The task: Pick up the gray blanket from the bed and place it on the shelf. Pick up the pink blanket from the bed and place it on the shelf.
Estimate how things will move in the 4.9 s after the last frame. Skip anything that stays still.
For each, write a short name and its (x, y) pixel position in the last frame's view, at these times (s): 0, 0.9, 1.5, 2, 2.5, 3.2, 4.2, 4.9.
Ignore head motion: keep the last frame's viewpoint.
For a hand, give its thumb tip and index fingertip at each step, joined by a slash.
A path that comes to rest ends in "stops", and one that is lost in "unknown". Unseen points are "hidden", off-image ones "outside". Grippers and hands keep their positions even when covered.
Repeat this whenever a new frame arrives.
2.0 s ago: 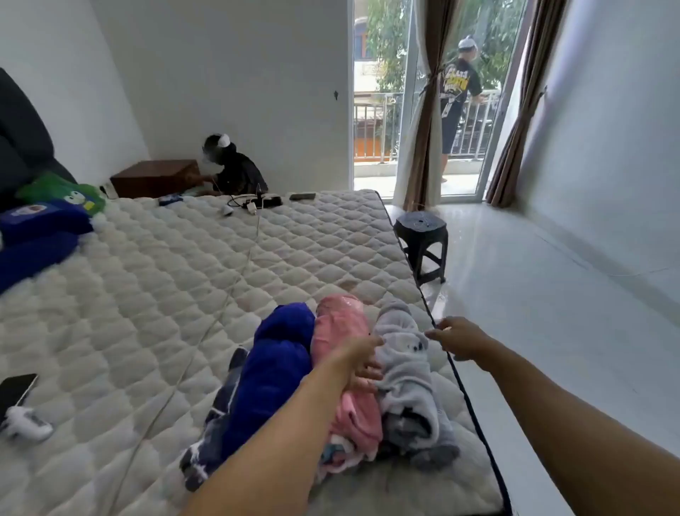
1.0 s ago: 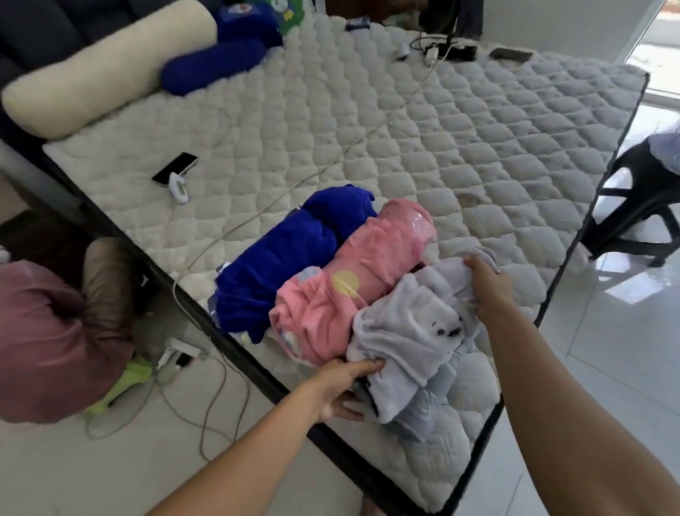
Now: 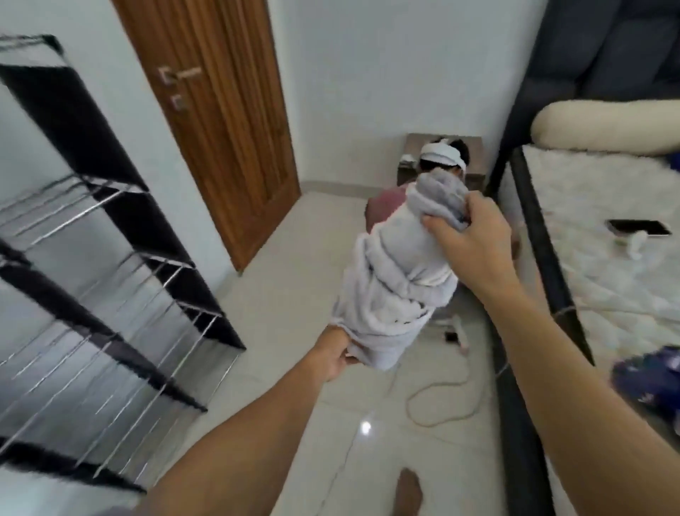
light gray fleece blanket: (402, 271) (88, 170) (38, 191) (40, 196) (32, 201) stops
left hand: (361, 320)/(369, 314) (94, 213)/(104, 212) (59, 212)/(69, 215) (46, 200)/(61, 209) (45, 216)/(57, 215) (242, 187)/(243, 190) outside outside
right hand: (428, 212)/(453, 223) (33, 105)/(35, 70) outside (7, 169)/(46, 181) (10, 176)/(39, 184) (273, 182)/(271, 185) outside outside

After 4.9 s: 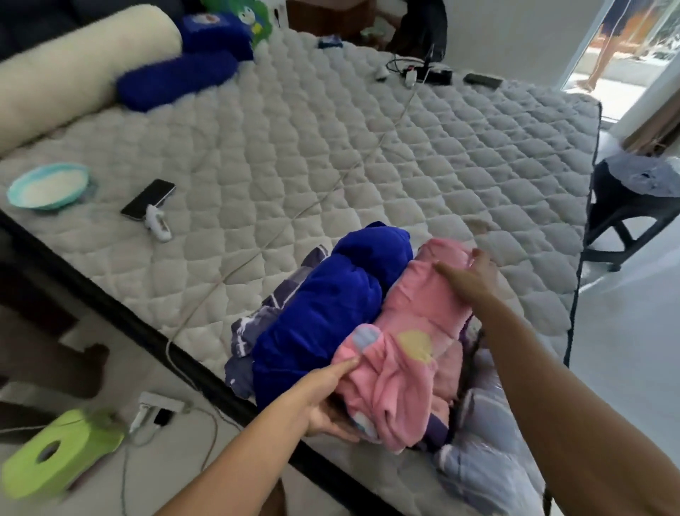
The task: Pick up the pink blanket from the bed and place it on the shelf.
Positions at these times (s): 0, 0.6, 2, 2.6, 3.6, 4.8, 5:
pink blanket: (409, 340) (418, 352) hidden hidden hidden hidden hidden
left hand: (366, 360)/(364, 384) (369, 394)/(368, 398) unknown
right hand: (436, 259)/(473, 250) (443, 268)/(464, 260) unknown

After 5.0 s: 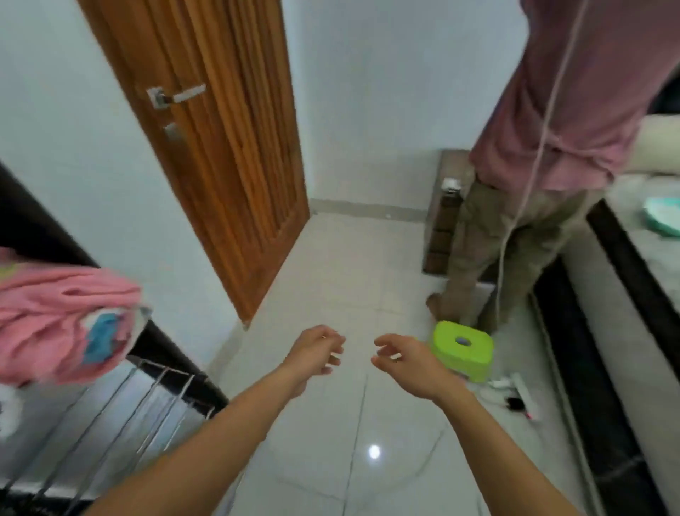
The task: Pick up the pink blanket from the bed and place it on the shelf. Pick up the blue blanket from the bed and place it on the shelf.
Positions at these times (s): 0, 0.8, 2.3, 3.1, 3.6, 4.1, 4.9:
left hand: (343, 338)/(343, 342) outside outside outside outside outside outside
right hand: (371, 360)/(372, 346) outside outside outside unknown

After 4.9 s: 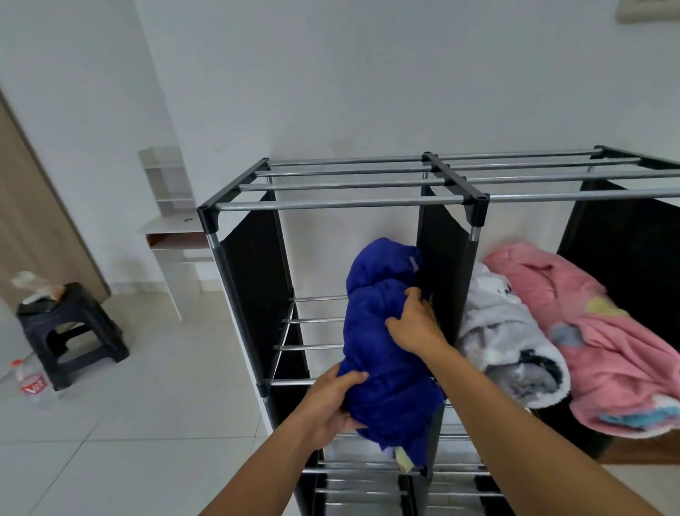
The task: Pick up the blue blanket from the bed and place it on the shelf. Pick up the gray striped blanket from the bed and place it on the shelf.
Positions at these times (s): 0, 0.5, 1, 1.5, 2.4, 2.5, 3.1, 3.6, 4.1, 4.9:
blue star blanket: (385, 346) (393, 339) (398, 325) stops
left hand: (373, 378)/(374, 365) (383, 358)/(382, 355) (441, 377)/(439, 393) unknown
right hand: (390, 319)/(404, 292) (407, 315)/(410, 295) (491, 453)/(489, 431) unknown

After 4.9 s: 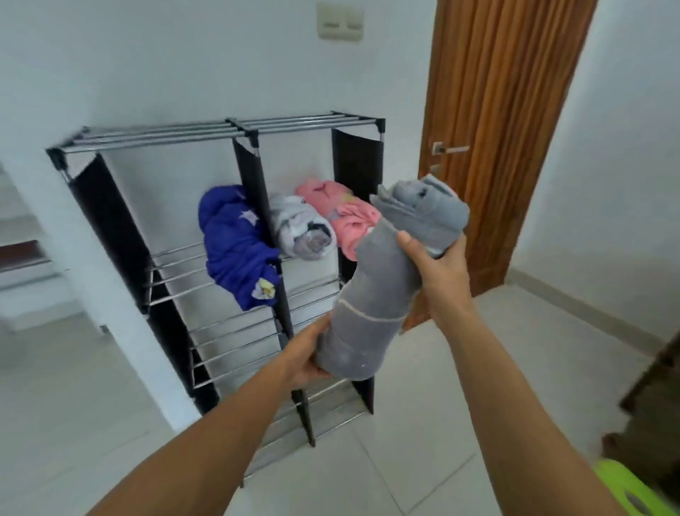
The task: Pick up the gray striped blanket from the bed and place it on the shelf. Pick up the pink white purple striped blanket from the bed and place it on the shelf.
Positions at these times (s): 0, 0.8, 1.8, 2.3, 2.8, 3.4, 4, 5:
gray striped blanket: (385, 279) (186, 260) (172, 257) (171, 253) (162, 254) hidden hidden hidden
left hand: (336, 313)/(347, 326) (152, 310)/(169, 315) (173, 277)/(171, 288) (175, 272)/(166, 271) (214, 330)/(212, 337) (515, 474)/(507, 475) unknown
right hand: (399, 232)/(436, 211) (181, 211)/(219, 194) (164, 246)/(199, 223) (172, 245)/(195, 238) (220, 270)/(220, 264) outside unknown

